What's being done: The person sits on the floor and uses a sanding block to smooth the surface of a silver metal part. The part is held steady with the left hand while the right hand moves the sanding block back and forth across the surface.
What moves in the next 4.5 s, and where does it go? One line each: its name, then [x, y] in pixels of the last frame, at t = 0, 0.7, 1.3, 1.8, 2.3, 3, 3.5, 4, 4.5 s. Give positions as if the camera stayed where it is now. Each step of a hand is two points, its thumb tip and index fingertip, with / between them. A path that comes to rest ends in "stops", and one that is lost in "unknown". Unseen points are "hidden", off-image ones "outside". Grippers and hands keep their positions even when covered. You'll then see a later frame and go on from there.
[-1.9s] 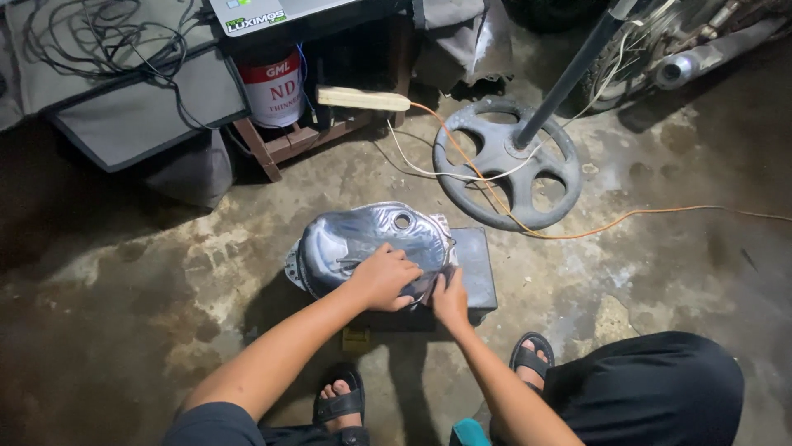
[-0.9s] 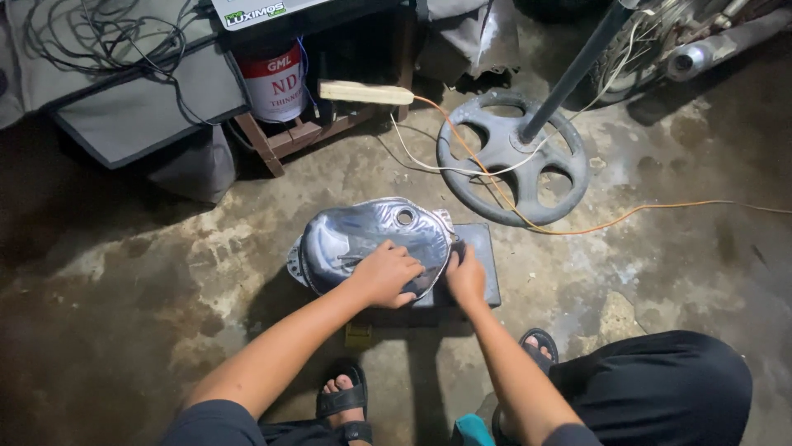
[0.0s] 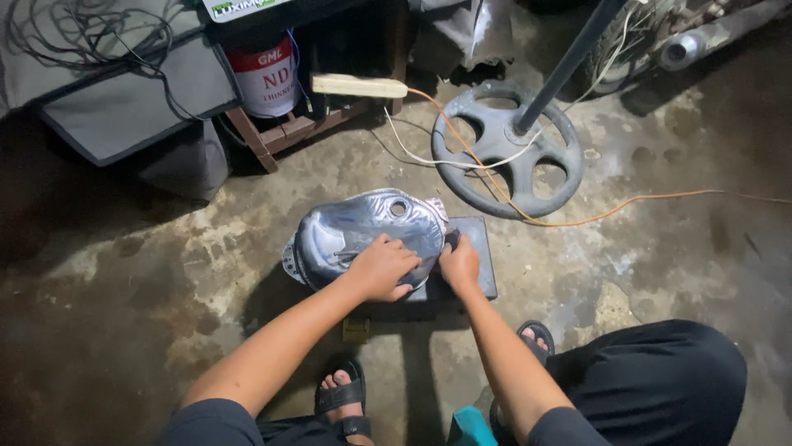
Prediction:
small dark sanding block: [452, 238] [452, 233] [453, 241] [451, 233] [451, 254] [454, 234] [456, 235] [454, 243] [456, 229]

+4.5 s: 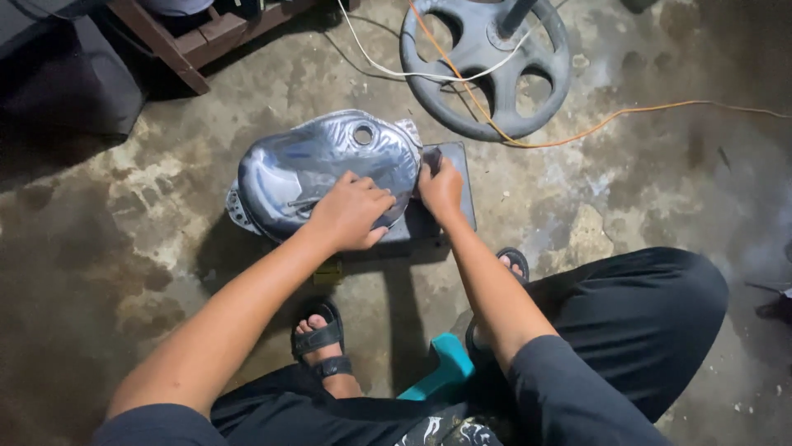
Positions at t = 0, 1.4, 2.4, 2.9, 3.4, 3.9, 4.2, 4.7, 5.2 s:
silver metal fuel tank: [325, 176] [338, 183] [347, 253] [348, 243] [345, 239] [326, 231] stops
small dark sanding block: [432, 160] [419, 172] [406, 162] [439, 165] [424, 175] [404, 180] stops
left hand: [387, 230]/[386, 207] [347, 196]/[326, 177] [363, 268]/[355, 249] [406, 284]/[392, 227] [402, 272]/[391, 215] [385, 268]/[385, 217] [389, 264]/[387, 219] stops
right hand: [426, 166]/[434, 168] [418, 184]/[421, 171] [402, 170]/[406, 162] [431, 165]/[440, 161] [418, 177]/[429, 166] [399, 186]/[411, 181] [397, 192]/[413, 188] [401, 195]/[409, 186] [402, 190]/[410, 181]

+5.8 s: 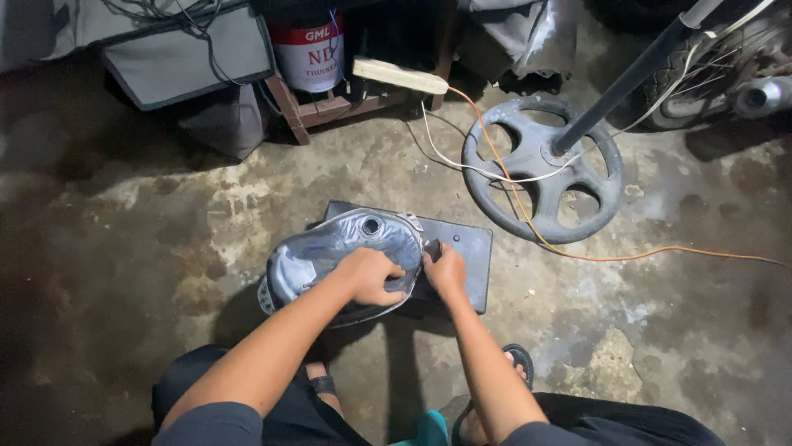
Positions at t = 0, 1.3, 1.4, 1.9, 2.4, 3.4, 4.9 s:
silver metal fuel tank: [343, 265] [344, 264] [346, 263] [360, 252] stops
small dark sanding block: [432, 249] [435, 266] [437, 263] [450, 265] [453, 258] [454, 261] [455, 252]
left hand: [401, 295]/[402, 275] [396, 308]/[389, 281] [399, 306]/[391, 280] [408, 303]/[400, 278] [417, 286]/[392, 270] stops
right hand: [424, 255]/[435, 250] [425, 267]/[438, 266] [427, 262]/[439, 261] [439, 265]/[451, 267] [444, 256]/[454, 257] [442, 260]/[456, 257] [445, 251]/[454, 253]

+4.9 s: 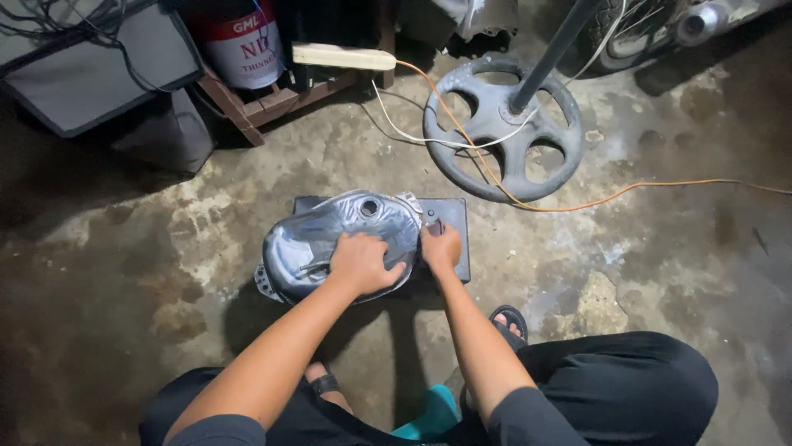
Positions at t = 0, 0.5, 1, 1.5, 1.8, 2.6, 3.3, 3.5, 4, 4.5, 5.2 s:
small dark sanding block: [434, 228] [433, 227] [435, 238] [435, 229] [436, 243] [436, 233] [437, 239] [437, 231] [437, 233] [436, 246] [437, 244]
right hand: [423, 229]/[433, 229] [425, 230]/[435, 225] [427, 239]/[438, 234] [424, 231]/[438, 224] [427, 240]/[436, 238] [428, 234]/[438, 231] [428, 242]/[436, 243] [429, 232]/[438, 230] [429, 237]/[438, 238] [428, 247]/[436, 251] [429, 245]/[435, 249]

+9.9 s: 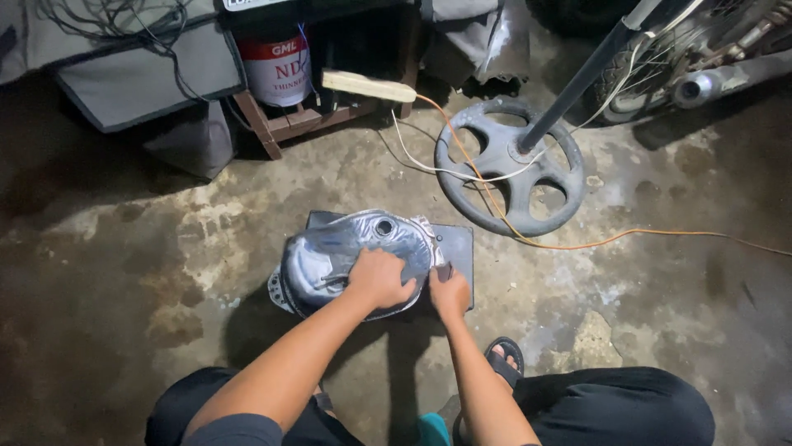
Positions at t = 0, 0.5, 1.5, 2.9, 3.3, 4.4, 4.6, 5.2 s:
small dark sanding block: [444, 271] [445, 264] [445, 263] [444, 261] [444, 266] [443, 266] [446, 255] [444, 256]
right hand: [433, 270]/[442, 276] [436, 264]/[444, 268] [436, 261]/[445, 268] [435, 259]/[447, 257] [434, 263]/[447, 262] [433, 266]/[442, 271] [436, 255]/[446, 258] [436, 256]/[444, 262]

